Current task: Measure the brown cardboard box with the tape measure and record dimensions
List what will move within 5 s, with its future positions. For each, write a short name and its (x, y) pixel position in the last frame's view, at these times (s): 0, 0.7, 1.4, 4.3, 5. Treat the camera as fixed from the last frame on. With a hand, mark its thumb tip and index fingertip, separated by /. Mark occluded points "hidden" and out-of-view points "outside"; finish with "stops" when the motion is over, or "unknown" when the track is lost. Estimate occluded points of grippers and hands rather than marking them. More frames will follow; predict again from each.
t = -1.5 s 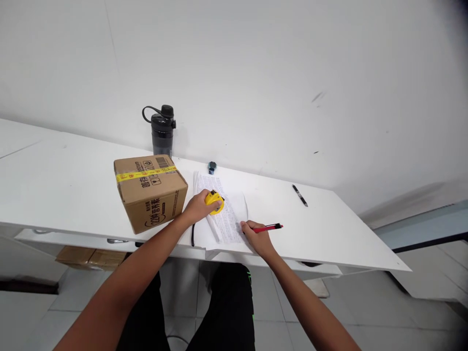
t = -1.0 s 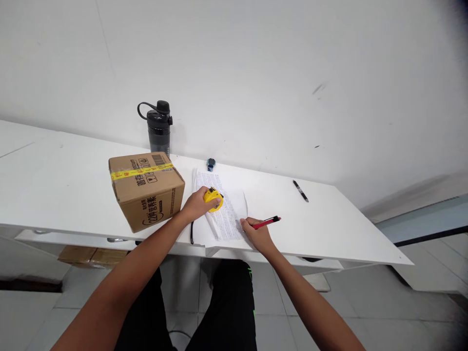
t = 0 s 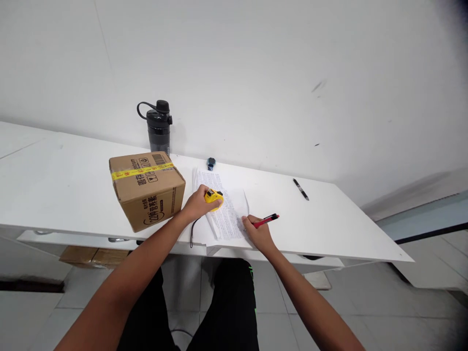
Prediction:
red and black pen: (264, 220) (265, 223) (261, 219) (232, 212) (232, 185)
left hand: (221, 201)/(211, 194) (220, 201)/(209, 195) (218, 196)/(209, 190) (46, 229)/(50, 212) (141, 198)/(132, 178)
right hand: (243, 218)/(255, 229) (252, 210)/(255, 202) (252, 214)/(250, 200) unknown

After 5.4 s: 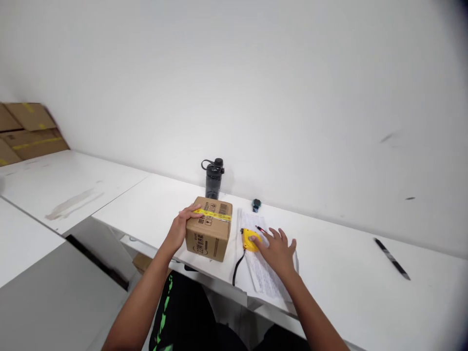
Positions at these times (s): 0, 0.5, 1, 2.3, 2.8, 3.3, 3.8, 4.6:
brown cardboard box with yellow tape: (209, 228) (211, 233) (207, 245) (215, 233) (215, 232) (211, 240) (213, 231) (217, 247)
yellow tape measure: (252, 240) (260, 206) (194, 204) (247, 238) (246, 235) (198, 204) (221, 201) (210, 205)
left hand: (188, 212)/(203, 216) (196, 215)/(193, 201) (195, 216)/(195, 204) (195, 211)/(201, 208) (195, 212)/(201, 208) (192, 212)/(198, 207) (197, 226)/(191, 213) (202, 216)/(208, 210)
right hand: (255, 237)/(260, 234) (256, 212)/(268, 202) (200, 206)/(198, 191) (253, 253)/(252, 235) (253, 249)/(253, 229) (201, 209)/(196, 194) (225, 206)/(224, 189) (214, 211)/(212, 195)

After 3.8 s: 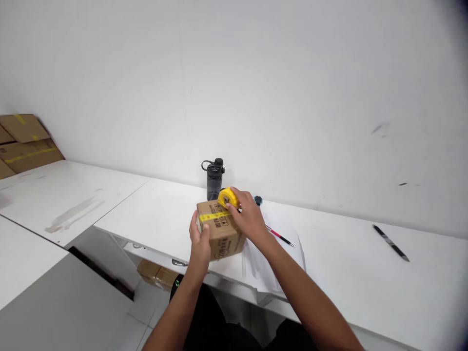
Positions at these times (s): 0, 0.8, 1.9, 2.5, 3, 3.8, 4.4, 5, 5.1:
brown cardboard box with yellow tape: (221, 230) (226, 246) (229, 249) (234, 241) (235, 241) (235, 242) (231, 240) (217, 256) (214, 256)
yellow tape measure: (228, 199) (217, 204) (221, 208) (258, 256) (259, 268) (255, 269) (269, 261) (231, 224) (215, 224)
left hand: (205, 226)/(197, 214) (209, 215)/(213, 210) (214, 216)/(219, 210) (215, 216)/(219, 212) (217, 216)/(221, 212) (217, 215)/(221, 212) (210, 217)/(214, 212) (200, 231)/(199, 229) (193, 225)/(194, 224)
right hand: (231, 204)/(229, 188) (221, 210)/(217, 194) (220, 214)/(221, 198) (256, 266)/(261, 242) (255, 275)/(265, 250) (253, 281)/(254, 258) (266, 275)/(274, 258) (234, 230)/(239, 205) (216, 232)/(220, 206)

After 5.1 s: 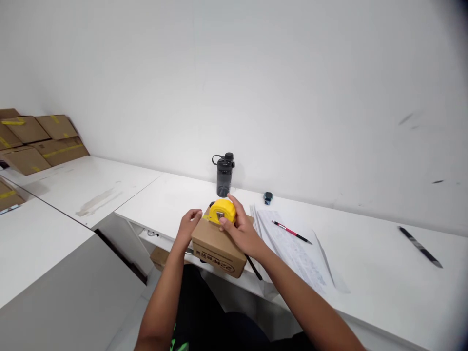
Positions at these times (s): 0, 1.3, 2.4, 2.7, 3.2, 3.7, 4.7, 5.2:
brown cardboard box with yellow tape: (221, 244) (233, 232) (240, 209) stops
yellow tape measure: (222, 212) (276, 219) (275, 251) (286, 264) (319, 250) (318, 234) (292, 239) (296, 241)
red and black pen: (292, 232) (292, 232) (292, 232) (292, 232) (290, 223) (284, 219) (362, 278) (360, 274)
left hand: (202, 214)/(203, 213) (217, 230)/(210, 215) (232, 219)/(215, 204) (281, 261)/(272, 242) (330, 244)/(318, 233) (329, 224)/(322, 221) (305, 234)/(304, 230) (308, 238)/(299, 231)
right hand: (223, 218)/(228, 195) (281, 228)/(276, 208) (272, 262)/(282, 244) (285, 281)/(294, 259) (314, 238)/(310, 234) (319, 234)/(314, 229) (326, 262)/(332, 267) (324, 262)/(334, 278)

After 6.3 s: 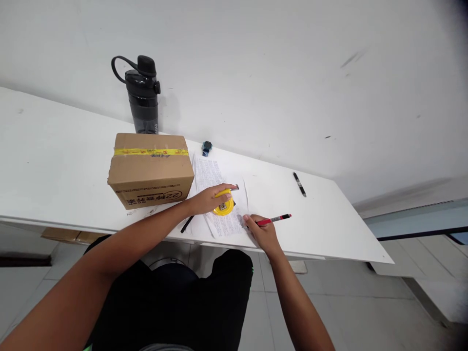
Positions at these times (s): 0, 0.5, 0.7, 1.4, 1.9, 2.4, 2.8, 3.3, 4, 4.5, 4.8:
yellow tape measure: (224, 203) (225, 202) (223, 204) (221, 206) (220, 204) (222, 201) (221, 205) (216, 269) (168, 263) (207, 150) (200, 153)
red and black pen: (271, 220) (271, 221) (269, 222) (270, 222) (269, 221) (277, 219) (254, 220) (235, 212) stops
left hand: (232, 196)/(237, 189) (232, 196)/(237, 190) (231, 195)/(235, 193) (233, 198)/(233, 197) (227, 189)/(232, 191) (228, 189)/(233, 191) (229, 190)/(234, 187) (186, 246)/(198, 214) outside/(35, 233) (95, 156)/(93, 176) (107, 153)/(113, 170)
right hand: (244, 216)/(248, 229) (245, 216)/(251, 230) (244, 218)/(251, 232) (245, 217)/(253, 232) (246, 217)/(256, 231) (250, 215)/(252, 228) (254, 209)/(258, 197) (217, 344)/(236, 250) (180, 268)/(145, 235) (215, 137)/(208, 141) (204, 144)/(203, 144)

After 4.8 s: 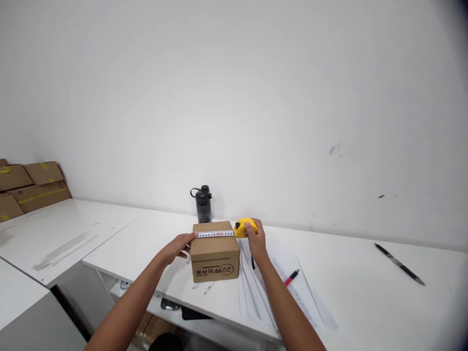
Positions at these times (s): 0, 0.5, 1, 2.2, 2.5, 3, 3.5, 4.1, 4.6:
yellow tape measure: (245, 228) (250, 231) (216, 272) (214, 252) (212, 242) (217, 262) (218, 264) (223, 270) (246, 284)
left hand: (197, 232)/(196, 243) (196, 218)/(192, 229) (218, 214)/(214, 218) (218, 220)/(212, 225) (218, 220)/(212, 225) (220, 219)/(214, 225) (220, 220)/(216, 227) (219, 215)/(216, 227) (244, 250)/(237, 259)
right hand: (246, 222)/(247, 221) (248, 235)/(256, 229) (207, 276)/(216, 252) (203, 251)/(215, 234) (203, 241)/(214, 228) (206, 256)/(218, 239) (206, 265)/(219, 244) (214, 271)/(223, 249) (232, 285)/(249, 267)

